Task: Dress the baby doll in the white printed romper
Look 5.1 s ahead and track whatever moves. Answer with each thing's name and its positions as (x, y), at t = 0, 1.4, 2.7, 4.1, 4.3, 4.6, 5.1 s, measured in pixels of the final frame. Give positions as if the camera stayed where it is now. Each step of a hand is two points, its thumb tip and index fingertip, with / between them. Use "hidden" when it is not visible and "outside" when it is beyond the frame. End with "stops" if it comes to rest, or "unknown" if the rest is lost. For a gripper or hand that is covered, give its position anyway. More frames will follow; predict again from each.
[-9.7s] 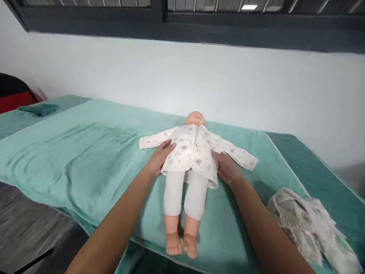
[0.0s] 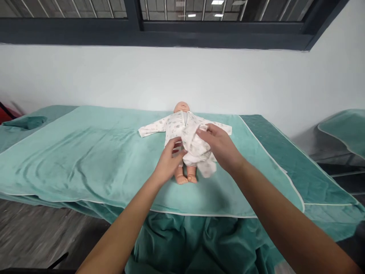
white printed baby pants: (197, 148) (183, 133) (173, 139) (179, 153) (172, 156) (184, 150) (181, 180)
left hand: (185, 148)/(184, 139) (164, 96)/(167, 109) (131, 141)/(144, 133) (176, 142)/(181, 134) (166, 118)/(175, 118) (174, 137)/(185, 137) (189, 158)/(189, 158)
right hand: (197, 129)/(200, 134) (186, 58)/(199, 85) (184, 77)/(178, 92) (177, 107)/(170, 113) (168, 142)/(167, 142) (183, 117)/(182, 119) (190, 172)/(186, 160)

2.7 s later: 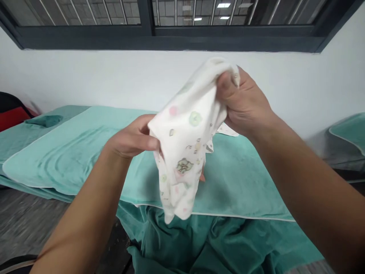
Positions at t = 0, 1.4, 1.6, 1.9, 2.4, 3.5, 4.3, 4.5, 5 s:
white printed baby pants: (187, 137) (191, 152) (185, 153) (195, 149) (190, 179) (191, 171) (184, 169) stops
baby doll: (202, 177) (202, 177) (202, 177) (202, 177) (202, 177) hidden (195, 137) stops
left hand: (157, 136)/(164, 131) (194, 139)/(195, 133) (185, 117)/(190, 118) (191, 135)/(198, 136) (199, 157)/(199, 157) (203, 163)/(205, 156) (195, 142)/(191, 143) (192, 142)/(191, 146) (188, 136)/(183, 145)
right hand: (211, 81)/(200, 94) (196, 106)/(186, 113) (187, 139)/(182, 140) (198, 116)/(196, 119) (201, 170)/(196, 159) unknown

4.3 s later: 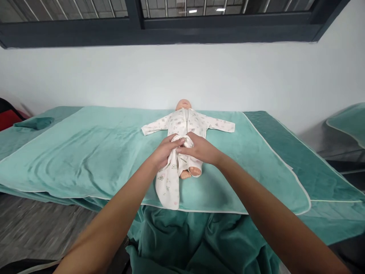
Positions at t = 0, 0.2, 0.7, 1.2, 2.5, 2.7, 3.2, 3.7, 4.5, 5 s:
white printed baby pants: (177, 167) (176, 168) (177, 166) (182, 168) (183, 168) (184, 174) (186, 182) (182, 176) (176, 169) (178, 174)
left hand: (186, 140)/(183, 141) (183, 140)/(183, 144) (180, 134)/(175, 143) (186, 148)/(184, 145) (176, 152)/(175, 151) (177, 163)/(177, 162) (176, 177)/(174, 179) (169, 168)/(168, 171) (167, 152)/(166, 150) (164, 165)/(164, 160)
right hand: (177, 151)/(181, 144) (178, 149)/(181, 148) (176, 158)/(178, 154) (178, 143)/(181, 143) (177, 156)/(176, 153) (179, 161)/(181, 160) (182, 169)/(184, 165) (181, 160)/(182, 161) (179, 169)/(178, 162) (179, 167)/(179, 163)

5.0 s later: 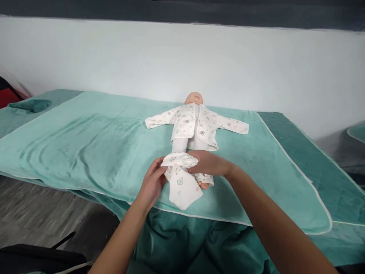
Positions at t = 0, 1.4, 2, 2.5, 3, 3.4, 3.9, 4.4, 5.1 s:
white printed baby pants: (184, 177) (183, 166) (183, 160) (183, 162) (183, 163) (182, 159) (181, 159) (186, 161) (191, 162)
left hand: (168, 165)/(168, 159) (172, 163)/(170, 174) (171, 144)/(170, 147) (169, 146)/(167, 150) (171, 162)/(170, 168) (174, 169)/(173, 165) (173, 166)/(172, 170) (169, 162)/(169, 163) (187, 139)/(188, 137)
right hand: (186, 170)/(185, 165) (191, 151)/(192, 153) (189, 151)/(192, 153) (184, 164)/(186, 158) (188, 158)/(191, 159) (189, 152)/(188, 154) (190, 152)/(191, 154) (193, 152)/(195, 150) (194, 138)/(195, 141)

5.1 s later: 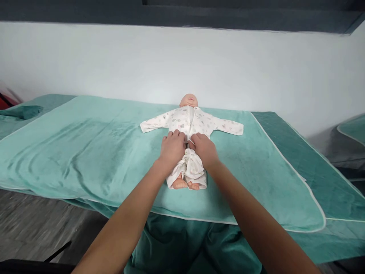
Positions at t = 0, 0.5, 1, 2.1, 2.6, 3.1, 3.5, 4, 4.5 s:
white printed baby top: (191, 122) (198, 122) (209, 130) stops
left hand: (183, 142)/(184, 140) (158, 128)/(157, 129) (143, 135)/(141, 135) (158, 137)/(159, 138) (157, 137)/(160, 138) (152, 131)/(150, 127) (159, 122)/(157, 125) (150, 119)/(148, 121) (150, 125)/(147, 124)
right hand: (190, 141)/(191, 144) (207, 133)/(210, 137) (244, 145)/(245, 149) (204, 155)/(205, 157) (202, 160)/(205, 161) (204, 155)/(206, 157) (202, 157)/(205, 159) (202, 157)/(206, 159) (215, 155)/(208, 150)

